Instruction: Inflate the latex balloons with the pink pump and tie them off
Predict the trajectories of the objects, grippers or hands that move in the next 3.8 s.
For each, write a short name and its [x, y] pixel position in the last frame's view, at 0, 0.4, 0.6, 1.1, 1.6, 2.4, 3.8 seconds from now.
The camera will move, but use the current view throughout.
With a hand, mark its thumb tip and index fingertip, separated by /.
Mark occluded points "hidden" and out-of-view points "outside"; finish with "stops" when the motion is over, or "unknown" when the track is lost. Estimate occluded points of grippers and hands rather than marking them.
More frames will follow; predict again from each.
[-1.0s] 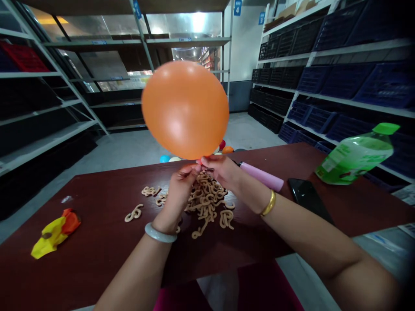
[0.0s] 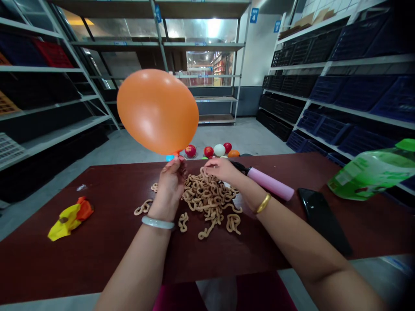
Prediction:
inflated orange balloon: [158, 112] [169, 141] [181, 137] [185, 135] [167, 134] [178, 133] [194, 145]
beige string piece: hidden [204, 158] [208, 163] [208, 159] [207, 156] [192, 162] [184, 154]
left hand: [181, 157]/[180, 159] [182, 158]/[181, 161] [180, 158]/[179, 160] [180, 157]/[180, 160] [175, 155]/[175, 159] [183, 157]/[185, 160] [199, 168]/[195, 169]
right hand: [201, 170]/[202, 173] [204, 150]/[207, 151] [204, 157]/[207, 159] [213, 172]/[209, 172] [211, 146]/[210, 146] [194, 159]/[187, 165] [162, 128]/[155, 131]

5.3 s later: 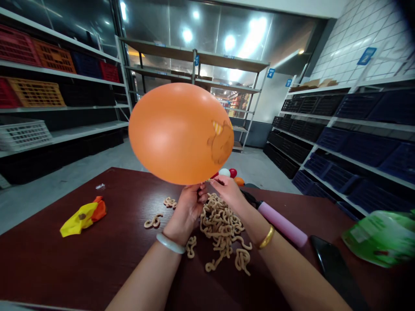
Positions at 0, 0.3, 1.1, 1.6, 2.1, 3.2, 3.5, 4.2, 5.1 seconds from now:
inflated orange balloon: [181, 134] [203, 140] [207, 156] [219, 163] [219, 166] [203, 153] [210, 151] [208, 154] [206, 157]
beige string piece: hidden [208, 185] [219, 192] [218, 189] [220, 194] [222, 191] [218, 191] [219, 192] [231, 191]
left hand: [206, 182]/[202, 182] [209, 180]/[207, 187] [218, 189]/[222, 191] [222, 188]/[221, 195] [224, 188]/[219, 193] [222, 189]/[225, 188] [218, 185]/[220, 186] [222, 188]/[223, 188] [227, 193]/[229, 195]
right hand: [210, 180]/[209, 184] [211, 188]/[211, 191] [220, 188]/[220, 190] [221, 189]/[219, 190] [223, 192]/[215, 192] [226, 188]/[226, 191] [226, 188]/[220, 191] [225, 188]/[226, 191] [236, 181]/[235, 184]

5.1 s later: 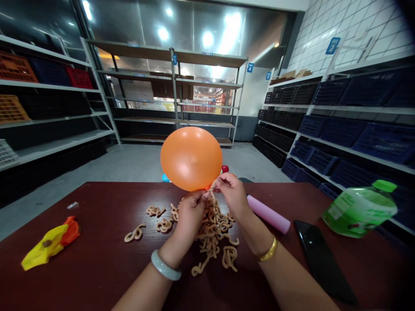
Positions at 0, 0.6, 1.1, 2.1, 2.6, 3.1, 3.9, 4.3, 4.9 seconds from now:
inflated orange balloon: [191, 158] [189, 159] [184, 159] [193, 175] stops
yellow balloon: [45, 247] [45, 247] [45, 247] [45, 247] [36, 257] [124, 186] [211, 189] [193, 190] [153, 190]
pink hand pump: [265, 212] [265, 212] [265, 212] [265, 212] [265, 212] [265, 212] [265, 212] [260, 210] [215, 205]
left hand: [207, 194]/[211, 195] [211, 195]/[215, 197] [204, 193]/[204, 191] unknown
right hand: [215, 180]/[215, 183] [218, 176]/[220, 181] [206, 181]/[209, 187] [106, 217]/[101, 221] [55, 239]/[51, 243] [119, 171]/[124, 172] [204, 181]/[203, 181] [251, 214]/[252, 194] [210, 209]/[214, 195]

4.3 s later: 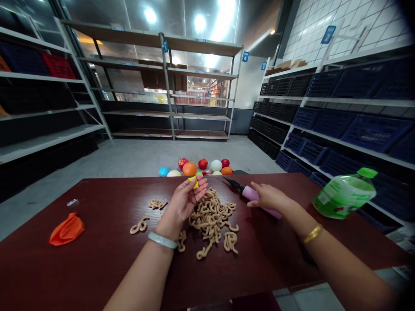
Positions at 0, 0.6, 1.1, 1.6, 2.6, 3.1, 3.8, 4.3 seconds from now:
yellow balloon: [194, 182] [154, 184] [169, 181] [180, 181] [130, 183] [157, 189] [144, 170] [165, 176]
pink hand pump: [257, 199] [215, 196] [219, 196] [220, 195] [226, 195] [229, 195] [224, 198] [221, 199]
left hand: [197, 180]/[201, 177] [163, 174]/[165, 170] [177, 174]/[177, 171] [191, 176]/[193, 177] [158, 171]/[159, 172] [175, 176]/[179, 178] [174, 174]/[174, 179] [193, 179]/[194, 184]
right hand: [248, 202]/[249, 184] [210, 200]/[213, 187] [212, 203]/[215, 190] [215, 204]/[216, 191] unknown

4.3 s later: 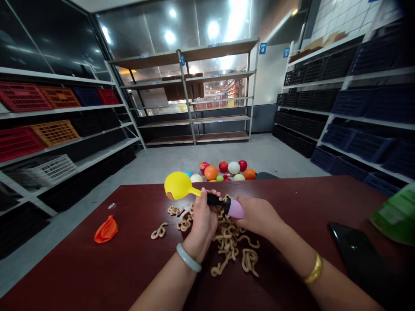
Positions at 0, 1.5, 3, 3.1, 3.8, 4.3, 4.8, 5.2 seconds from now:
yellow balloon: [178, 185] [141, 185] [170, 186] [165, 182] [169, 185] [138, 184] [167, 177] [144, 192]
pink hand pump: [237, 209] [239, 210] [234, 212] [234, 210] [236, 208] [243, 201] [237, 209] [246, 198]
left hand: [205, 188]/[207, 192] [173, 178]/[172, 186] [207, 186]/[208, 196] [200, 184]/[200, 193] [202, 185]/[203, 193] [178, 179]/[180, 185] [208, 188]/[209, 195] [179, 177]/[183, 185]
right hand: [237, 217]/[238, 207] [237, 218]/[238, 208] [231, 218]/[231, 205] [231, 216]/[233, 205] [233, 215]/[237, 203] [238, 207]/[243, 198] [231, 215]/[236, 204] [240, 204]/[245, 193]

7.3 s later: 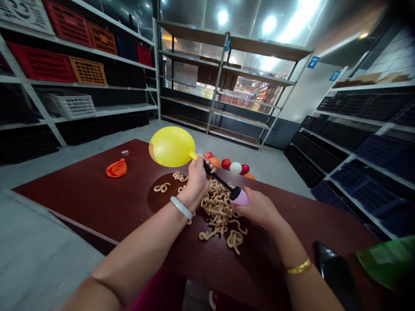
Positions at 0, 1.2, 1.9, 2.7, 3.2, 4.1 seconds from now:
yellow balloon: [172, 146] [191, 148] [164, 142] [151, 139] [189, 143] [182, 153]
left hand: [205, 151]/[203, 159] [221, 164]/[217, 171] [200, 153]/[196, 157] [196, 148]/[193, 152] [225, 164]/[221, 171] [225, 165]/[220, 171]
right hand: [234, 204]/[239, 196] [230, 203]/[236, 196] [236, 204]/[241, 197] [237, 196]/[244, 189] [230, 196]/[238, 190] [230, 196]/[238, 190]

